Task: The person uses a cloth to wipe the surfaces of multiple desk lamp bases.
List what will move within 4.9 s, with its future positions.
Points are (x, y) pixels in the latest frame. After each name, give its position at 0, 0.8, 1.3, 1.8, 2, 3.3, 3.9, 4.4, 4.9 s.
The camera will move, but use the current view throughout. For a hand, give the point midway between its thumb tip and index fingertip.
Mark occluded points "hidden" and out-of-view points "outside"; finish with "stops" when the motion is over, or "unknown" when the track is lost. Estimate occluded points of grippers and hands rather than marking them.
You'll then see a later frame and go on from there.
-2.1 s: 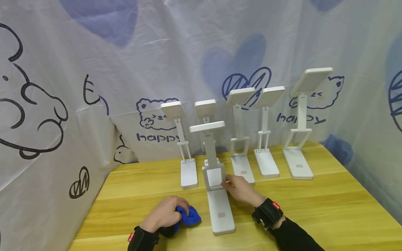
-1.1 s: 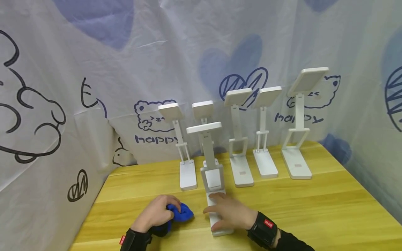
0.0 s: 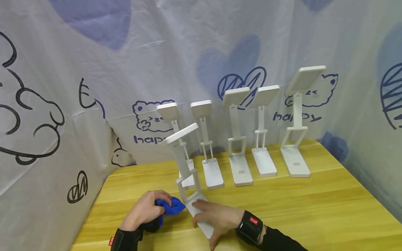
blue and black cloth: (168, 208) (166, 209) (161, 208) (156, 206) (149, 206) (144, 206) (145, 207) (147, 207) (151, 205)
large white folding desk lamp: (187, 174) (166, 174) (156, 171) (154, 165) (153, 162) (148, 151) stops
left hand: (168, 203) (166, 205) (163, 203) (157, 201) (151, 202) (146, 201) (147, 201) (149, 201) (155, 199)
right hand: (200, 232) (183, 225) (175, 216) (170, 208) (169, 206) (166, 190) (168, 187) (167, 192) unknown

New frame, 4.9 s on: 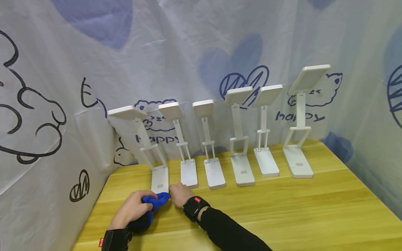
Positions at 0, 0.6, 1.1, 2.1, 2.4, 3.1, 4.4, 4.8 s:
blue and black cloth: (153, 204) (164, 208) (166, 210) stops
small white folding desk lamp: (182, 144) (182, 144) (182, 143) (181, 148) (182, 151) (183, 156) (191, 169) (193, 171)
left hand: (156, 198) (167, 203) (169, 204) stops

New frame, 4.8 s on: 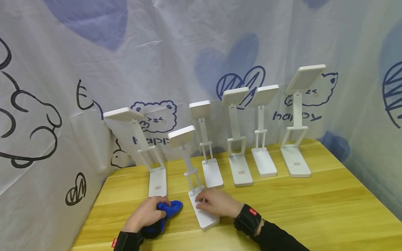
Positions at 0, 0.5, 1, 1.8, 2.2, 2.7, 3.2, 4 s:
blue and black cloth: (166, 211) (167, 210) (169, 210) (172, 210) (175, 209) (187, 207) (205, 204) (213, 203)
small white folding desk lamp: (191, 172) (191, 172) (195, 177) (209, 174) stops
left hand: (169, 205) (170, 205) (171, 205) (174, 205) (177, 203) (190, 201) (205, 197) (211, 197)
right hand: (196, 200) (197, 176) (199, 182) (211, 179) (214, 179) (215, 183) stops

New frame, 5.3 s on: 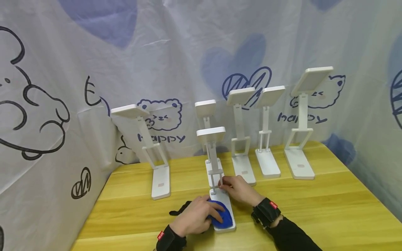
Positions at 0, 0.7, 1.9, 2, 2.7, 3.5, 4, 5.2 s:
blue and black cloth: (219, 216) (211, 206) (221, 204) (222, 206) (218, 215) (210, 203) (218, 203) (219, 215)
left hand: (214, 215) (207, 203) (221, 203) (222, 206) (211, 214) (210, 199) (218, 198) (213, 213)

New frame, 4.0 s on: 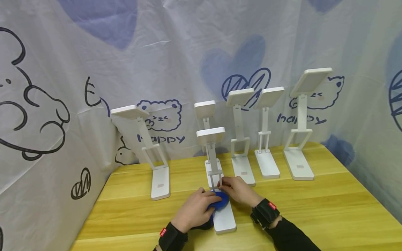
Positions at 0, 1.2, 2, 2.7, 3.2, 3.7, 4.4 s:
blue and black cloth: (217, 204) (218, 216) (211, 205) (222, 204) (225, 212) (221, 219) (210, 220)
left hand: (217, 199) (212, 213) (210, 199) (220, 199) (222, 211) (216, 217) (205, 217)

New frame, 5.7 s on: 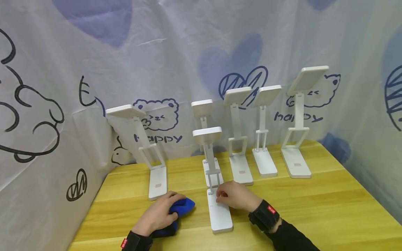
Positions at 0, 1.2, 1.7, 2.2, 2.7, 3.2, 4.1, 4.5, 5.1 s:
blue and black cloth: (179, 209) (174, 209) (170, 209) (169, 209) (169, 209) (170, 210) (171, 211) stops
small white folding desk lamp: (212, 172) (207, 174) (198, 175) (193, 172) (187, 167) (184, 159) (182, 150) stops
left hand: (183, 201) (176, 201) (173, 202) (171, 201) (171, 201) (173, 203) (174, 204) stops
right hand: (215, 196) (206, 219) (201, 217) (195, 214) (190, 206) (187, 198) (183, 185) (181, 183) (180, 180)

